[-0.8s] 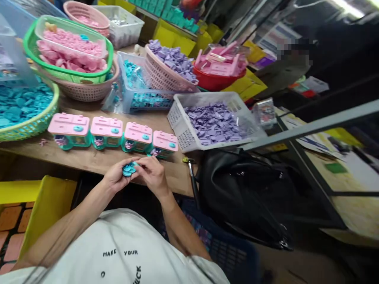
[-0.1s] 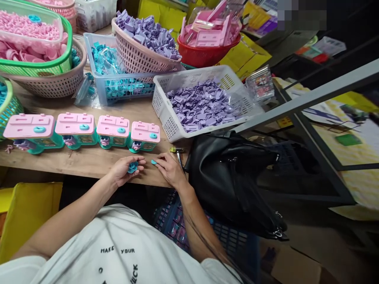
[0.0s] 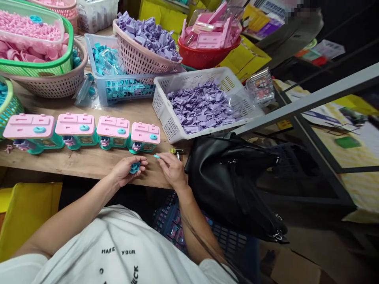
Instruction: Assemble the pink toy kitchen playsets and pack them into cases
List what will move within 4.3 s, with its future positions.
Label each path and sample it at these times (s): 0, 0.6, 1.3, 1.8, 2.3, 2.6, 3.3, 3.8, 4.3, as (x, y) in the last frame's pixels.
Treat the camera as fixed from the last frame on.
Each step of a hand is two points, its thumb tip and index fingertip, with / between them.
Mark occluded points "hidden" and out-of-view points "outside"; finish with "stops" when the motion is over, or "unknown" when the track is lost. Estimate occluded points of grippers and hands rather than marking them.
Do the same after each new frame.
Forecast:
handful of teal discs: (135, 167) (133, 165) (130, 165) (116, 161) (110, 154) (110, 154) (101, 163) (86, 161) (65, 150)
teal toy burner disc: (156, 156) (155, 134) (153, 138) (153, 141) stops
teal toy burner disc: hidden hidden hidden (124, 159) (124, 128) (122, 133) (120, 136) stops
teal toy burner disc: hidden hidden hidden hidden hidden hidden hidden (85, 148) (77, 138)
left hand: (139, 158)/(145, 158) (138, 157)/(143, 156) (124, 149)/(140, 153) (126, 151)/(124, 157) (114, 143)/(119, 146) (113, 144)/(117, 144) (103, 149)/(105, 148) (92, 155)/(92, 149) (78, 136)/(83, 149)
right hand: (159, 157)/(154, 154) (156, 135)/(152, 132) (142, 154)/(142, 141) (126, 157)/(123, 154) (126, 130)/(125, 129) (124, 135)/(122, 132) (108, 162)/(102, 156) (93, 146)/(86, 145) (89, 141)/(81, 138)

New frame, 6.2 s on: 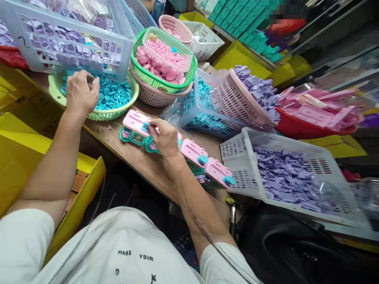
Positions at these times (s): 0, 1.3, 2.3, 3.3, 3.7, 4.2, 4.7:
left hand: (103, 81)/(97, 87) (148, 69)/(148, 71) (156, 38)/(173, 41) (154, 29)/(155, 32) (154, 29)/(156, 31) (154, 26)/(159, 30) (205, 76)/(201, 93)
right hand: (148, 125)/(146, 125) (156, 73)/(155, 71) (159, 45)/(167, 50) (173, 37)/(176, 38) (180, 30)/(178, 24) (182, 25)/(176, 22) (267, 123)/(268, 142)

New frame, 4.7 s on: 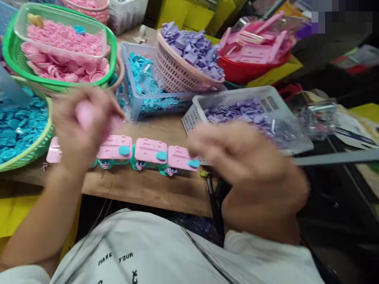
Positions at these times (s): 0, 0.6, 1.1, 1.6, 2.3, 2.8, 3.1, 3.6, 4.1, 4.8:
pink toy sink bowl: hidden (176, 180) (176, 180) (176, 180) (187, 187) (198, 195) (194, 194) (192, 193) (184, 164) (188, 167)
tiny pink toy faucet: hidden hidden (199, 198) (198, 196) (206, 191) (206, 196) (203, 195) (197, 194) (191, 177) (184, 157)
left hand: (100, 89)/(111, 108) (164, 198)/(171, 183) (179, 193)/(174, 188) (176, 194)/(178, 184) (187, 184)/(183, 185) (196, 192)/(192, 195) (191, 190)/(188, 191) (189, 187)/(186, 190) (174, 167)/(174, 168) (159, 184)/(154, 181)
right hand: (178, 139)/(189, 159) (186, 195)/(185, 188) (198, 198)/(193, 197) (196, 194)/(195, 198) (205, 189)/(199, 190) (204, 194)/(201, 193) (203, 195)/(198, 195) (195, 199)/(195, 190) (185, 168)/(179, 164) (186, 191)/(184, 189)

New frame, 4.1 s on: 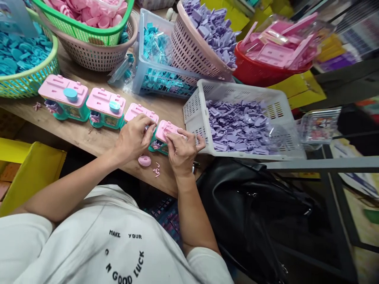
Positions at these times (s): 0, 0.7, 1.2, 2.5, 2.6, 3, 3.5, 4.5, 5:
pink toy sink bowl: (138, 147) (138, 148) (141, 152) (152, 159) (152, 159) (150, 156) (134, 131) (140, 115) (138, 113)
tiny pink toy faucet: (168, 144) (169, 124) stops
tiny pink toy faucet: hidden (160, 165) (163, 163) (155, 157) (155, 157) (152, 155) hidden hidden (138, 105)
left hand: (154, 126)/(155, 130) (139, 151)/(137, 150) (151, 150)/(143, 152) (153, 160)/(154, 165) (153, 160)/(154, 164) (150, 158)/(149, 159) unknown
right hand: (167, 137)/(163, 135) (163, 162)/(162, 162) (163, 161)/(163, 165) (157, 161)/(161, 158) (156, 161)/(159, 158) (152, 160)/(151, 158) (135, 136)/(133, 131) (137, 123)/(132, 123) (156, 170)/(155, 169)

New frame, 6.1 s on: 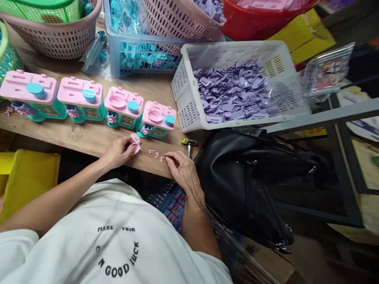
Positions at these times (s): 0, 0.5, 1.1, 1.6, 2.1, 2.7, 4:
pink toy sink bowl: (136, 148) (132, 153) (141, 155) (147, 157) (148, 157) (147, 158) (74, 124)
tiny pink toy faucet: (162, 159) (165, 166) (181, 149) (178, 150) (170, 151) (153, 155) hidden
left hand: (138, 148)/(136, 151) (140, 152)/(135, 153) (142, 152)/(143, 149) (152, 155)/(144, 156) (151, 153)/(143, 155) (146, 155)/(142, 159) (68, 122)/(70, 131)
right hand: (165, 158)/(161, 158) (165, 164)/(164, 165) (181, 153)/(176, 152) (175, 148)/(174, 150) (169, 151)/(169, 152) (151, 156)/(150, 160) (79, 131)/(78, 132)

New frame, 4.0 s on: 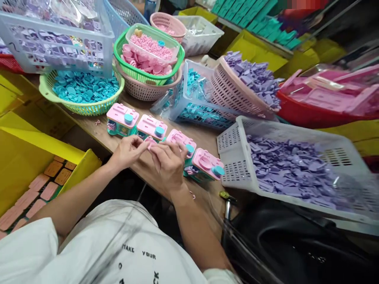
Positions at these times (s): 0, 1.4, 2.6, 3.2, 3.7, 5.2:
pink toy sink bowl: (150, 144) (152, 117) stops
pink toy sink bowl: (179, 169) (179, 169) (182, 173) (181, 173) (179, 176) (145, 155)
tiny pink toy faucet: (194, 193) (194, 193) (195, 182) (182, 173) (187, 177) (148, 154)
left hand: (148, 141)/(143, 147) (153, 146)/(158, 144) (181, 174)/(179, 172) (189, 172)/(182, 174) (187, 175)/(176, 173) (145, 152)/(144, 156)
right hand: (151, 150)/(148, 149) (194, 155)/(189, 151) (199, 183)/(195, 181) (187, 175)/(183, 176) (192, 178)/(188, 180) (147, 159)/(145, 156)

